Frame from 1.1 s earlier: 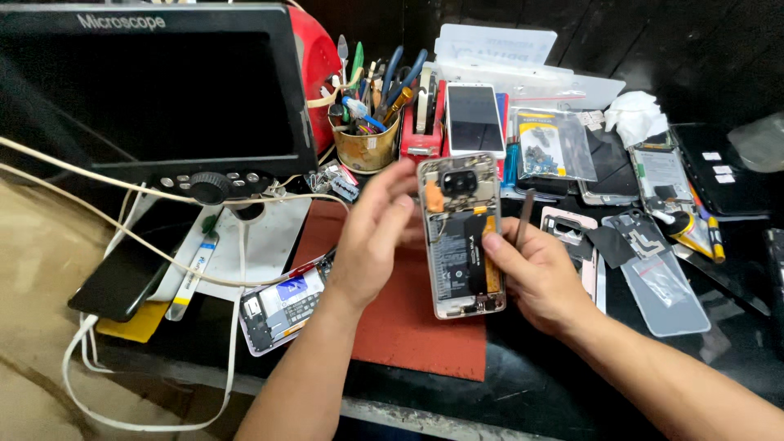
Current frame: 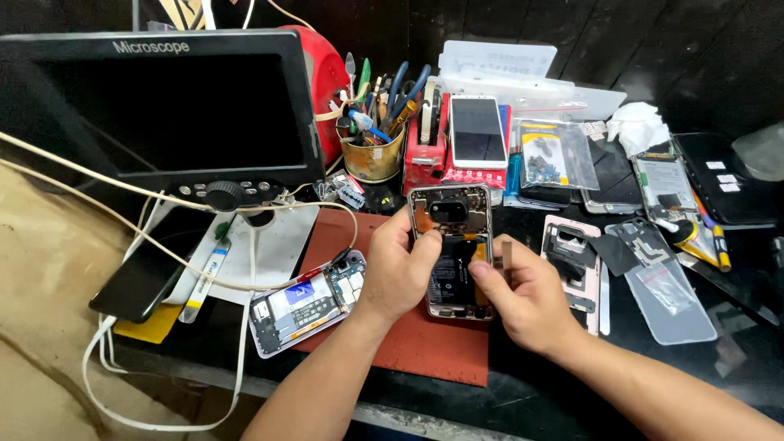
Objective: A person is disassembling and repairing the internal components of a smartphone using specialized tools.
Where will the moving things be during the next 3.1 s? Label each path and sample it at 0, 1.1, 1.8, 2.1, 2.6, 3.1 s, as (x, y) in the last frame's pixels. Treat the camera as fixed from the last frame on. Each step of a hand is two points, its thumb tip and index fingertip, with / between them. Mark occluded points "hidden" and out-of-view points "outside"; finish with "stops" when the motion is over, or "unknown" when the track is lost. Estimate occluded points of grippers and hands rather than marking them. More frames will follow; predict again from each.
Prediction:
slim flat metal tool: (506, 258) (499, 265) (499, 260) (525, 237) (511, 246) (502, 251)
left hand: (436, 227)/(444, 231) (447, 233)/(452, 225) (463, 230)/(458, 215) (465, 229)/(461, 210) (435, 211)/(443, 202) (440, 212)/(442, 212)
right hand: (478, 263)/(472, 269) (471, 271)/(469, 282) (472, 265)/(466, 271) (490, 248)/(479, 248) (478, 258)/(469, 257) (473, 261)/(462, 262)

